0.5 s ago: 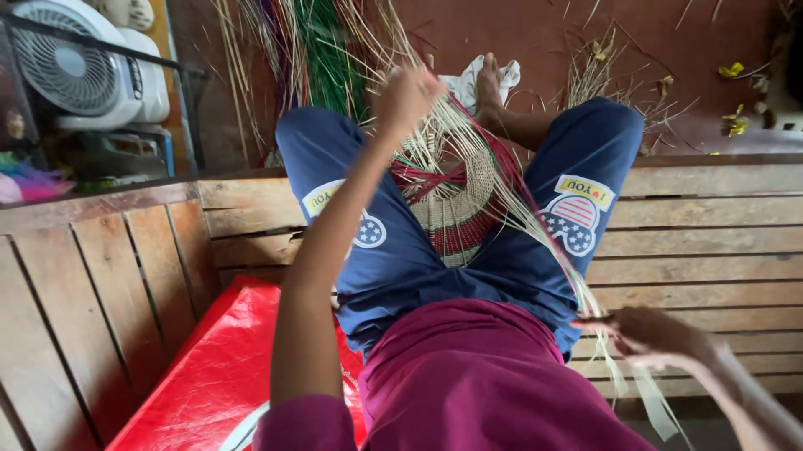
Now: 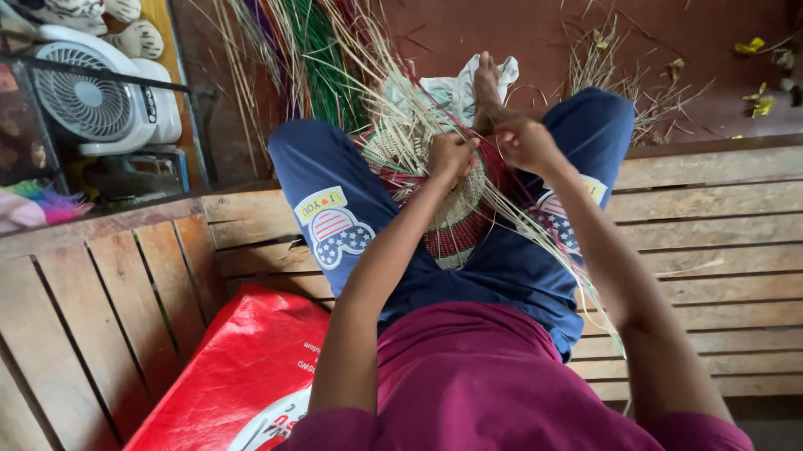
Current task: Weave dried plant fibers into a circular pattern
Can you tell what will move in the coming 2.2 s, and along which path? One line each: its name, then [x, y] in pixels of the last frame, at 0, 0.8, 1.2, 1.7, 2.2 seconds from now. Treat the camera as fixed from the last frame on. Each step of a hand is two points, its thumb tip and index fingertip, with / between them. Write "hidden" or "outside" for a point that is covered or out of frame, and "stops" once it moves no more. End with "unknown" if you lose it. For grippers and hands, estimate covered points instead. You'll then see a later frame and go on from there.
round woven straw piece with red stripes: [445, 194] [442, 195] [445, 197] [444, 198] [427, 188]
left hand: [476, 143]/[475, 150] [452, 90]/[438, 97] [468, 155]/[480, 142] [471, 157]/[473, 143] [481, 167]/[497, 153]
right hand: [499, 146]/[489, 140] [499, 144]/[487, 136] [489, 144]/[480, 139] [492, 131]/[489, 128] [515, 97]/[510, 85]

